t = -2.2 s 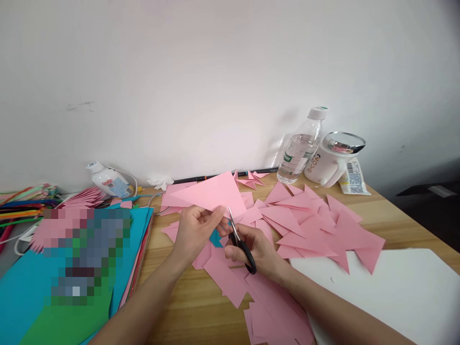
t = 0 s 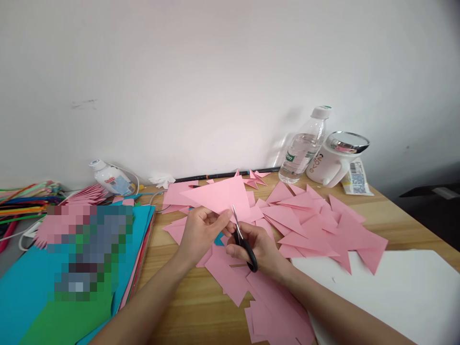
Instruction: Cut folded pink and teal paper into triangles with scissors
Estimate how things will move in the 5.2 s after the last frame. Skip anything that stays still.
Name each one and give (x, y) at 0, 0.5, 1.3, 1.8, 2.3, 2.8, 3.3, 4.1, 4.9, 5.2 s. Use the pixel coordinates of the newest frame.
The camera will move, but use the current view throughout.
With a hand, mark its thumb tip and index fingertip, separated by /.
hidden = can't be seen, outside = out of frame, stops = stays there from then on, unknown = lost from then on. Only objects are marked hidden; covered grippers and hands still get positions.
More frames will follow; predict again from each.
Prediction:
folded pink paper triangle: (221, 196) (221, 196) (222, 196) (220, 199) (223, 203) (222, 202) (222, 203) (219, 203) (219, 209) (219, 210)
left hand: (236, 213)/(235, 227) (234, 213)/(235, 228) (236, 213)/(234, 231) (224, 205)/(225, 224) (228, 210)/(232, 219) (229, 211)/(231, 222) (227, 210)/(230, 224) (223, 206)/(225, 218) (228, 210)/(229, 224) (229, 211)/(229, 224)
right hand: (227, 255)/(234, 244) (227, 252)/(233, 241) (227, 246)/(234, 246) (226, 254)/(230, 241) (225, 255)/(235, 243) (226, 254)/(237, 244) (226, 246)/(233, 242) (227, 257)/(232, 246) (229, 250)/(229, 239) (230, 247)/(229, 237)

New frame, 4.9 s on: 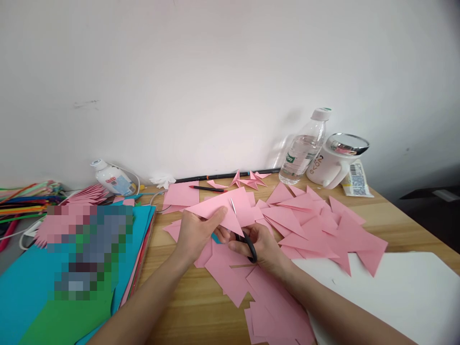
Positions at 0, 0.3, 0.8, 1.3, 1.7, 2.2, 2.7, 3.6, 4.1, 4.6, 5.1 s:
black-handled scissors: (245, 237) (246, 237) (246, 237) (246, 236) (246, 236) (247, 234) (246, 233) (242, 247) (247, 229) (270, 212) (268, 213)
folded pink paper triangle: (219, 210) (219, 210) (219, 210) (219, 210) (220, 213) (223, 215) (224, 215) (262, 206) (328, 230) stops
left hand: (229, 210)/(229, 225) (229, 211)/(229, 225) (229, 211)/(229, 226) (229, 210)/(229, 224) (223, 207)/(225, 227) (228, 210)/(230, 229) (228, 210)/(228, 226) (278, 208)/(265, 216) (239, 181)/(241, 176) (218, 207)/(228, 188) (219, 209)/(226, 199)
right hand: (229, 250)/(229, 239) (230, 248)/(229, 238) (229, 249)/(236, 241) (229, 246)/(238, 242) (228, 248)/(230, 237) (228, 245)/(232, 239) (228, 246)/(239, 240) (235, 226)/(235, 239) (241, 222)/(238, 231) (274, 202)/(263, 209) (269, 202)/(261, 208)

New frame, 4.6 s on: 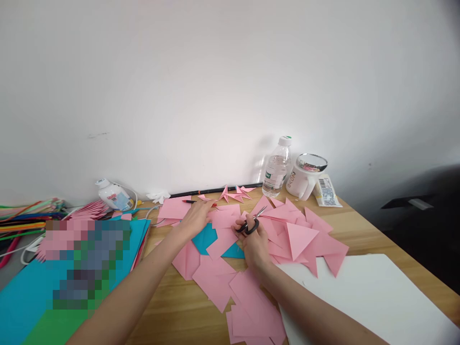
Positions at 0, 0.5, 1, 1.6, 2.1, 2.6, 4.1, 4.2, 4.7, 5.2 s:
black-handled scissors: (250, 223) (249, 224) (248, 224) (251, 225) (221, 240) (218, 247) stops
folded pink paper triangle: hidden (207, 209) (203, 206) (211, 211) (191, 199) (191, 200) (198, 205) stops
left hand: (208, 220)/(218, 202) (209, 222)/(216, 212) (202, 200)/(201, 203) (211, 218)/(210, 223) (200, 208)/(198, 208) (199, 208)/(196, 210) (207, 215)/(205, 217) stops
right hand: (253, 214)/(246, 220) (249, 214)/(244, 220) (246, 214)/(242, 221) (238, 221)/(242, 224) (212, 248)/(212, 233) (211, 258)/(207, 245) (209, 254)/(210, 248) (209, 255)/(209, 249) (211, 255)/(209, 247) (211, 252)/(209, 247)

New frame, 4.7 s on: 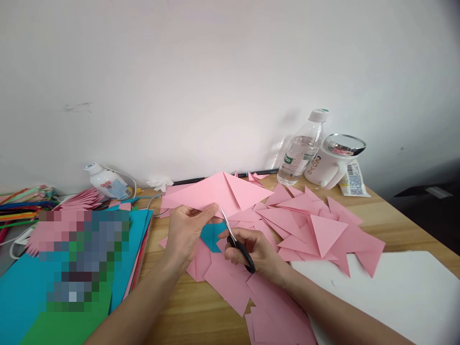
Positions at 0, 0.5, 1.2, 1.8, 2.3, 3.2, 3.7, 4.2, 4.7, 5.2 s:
folded pink paper triangle: (208, 195) (207, 195) (210, 197) (210, 196) (210, 197) (210, 197) (210, 196) (207, 201) (209, 205) (209, 205)
left hand: (220, 207)/(217, 210) (221, 204)/(217, 209) (225, 210)/(222, 214) (224, 209)/(223, 214) (224, 209)/(224, 216) (226, 208)/(224, 217) (225, 209)/(223, 218) (216, 202)/(214, 202) stops
right hand: (227, 254)/(223, 244) (227, 250)/(223, 244) (225, 257)/(228, 237) (227, 253)/(228, 237) (227, 252)/(228, 238) (226, 249)/(228, 239) (226, 248)/(229, 239) (227, 258)/(228, 240) (228, 256)/(233, 240) (227, 252)/(235, 241)

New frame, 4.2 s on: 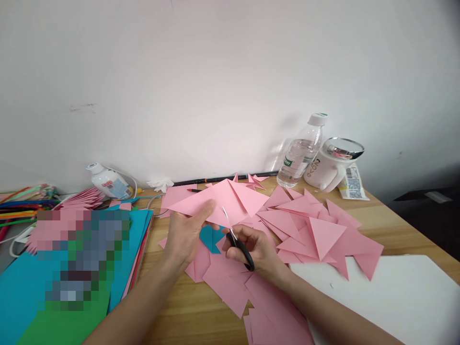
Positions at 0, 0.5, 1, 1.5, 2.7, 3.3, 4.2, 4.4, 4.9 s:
folded pink paper triangle: (207, 202) (209, 206) (209, 206) (209, 207) (209, 208) (214, 215) stops
left hand: (216, 202)/(214, 203) (220, 208)/(214, 206) (222, 208)/(215, 205) (223, 209)/(216, 206) (220, 207)/(215, 205) (226, 212)/(223, 210) stops
right hand: (226, 259)/(228, 241) (227, 257)/(233, 241) (226, 252)/(234, 242) (226, 250)/(234, 242) (227, 258)/(235, 236) (228, 250)/(232, 247) (228, 249)/(236, 246) (229, 248)/(235, 246) (229, 247)/(239, 246)

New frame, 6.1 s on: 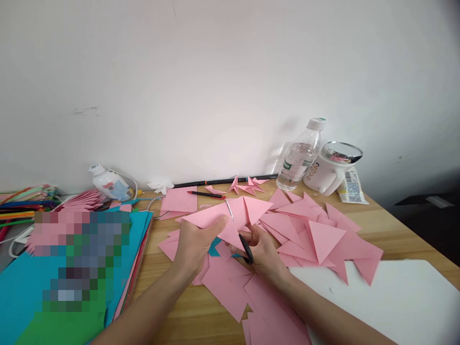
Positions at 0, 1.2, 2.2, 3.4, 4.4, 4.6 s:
black-handled scissors: (241, 238) (240, 257) (239, 259) (257, 223) (237, 247) (237, 245)
folded pink paper triangle: (216, 219) (261, 224) (295, 223) (292, 229) stops
folded pink paper piece: hidden hidden (247, 201) (224, 206) (209, 191) (212, 194)
left hand: (230, 217)/(228, 218) (274, 229)/(262, 235) (265, 220)/(272, 229) (225, 210)/(218, 219) (220, 204)/(218, 215) (223, 205)/(220, 218)
right hand: (228, 252)/(248, 238) (225, 249)/(228, 259) (238, 257)/(227, 260) (239, 227)/(244, 216) (228, 264)/(222, 242) (228, 262)/(222, 241)

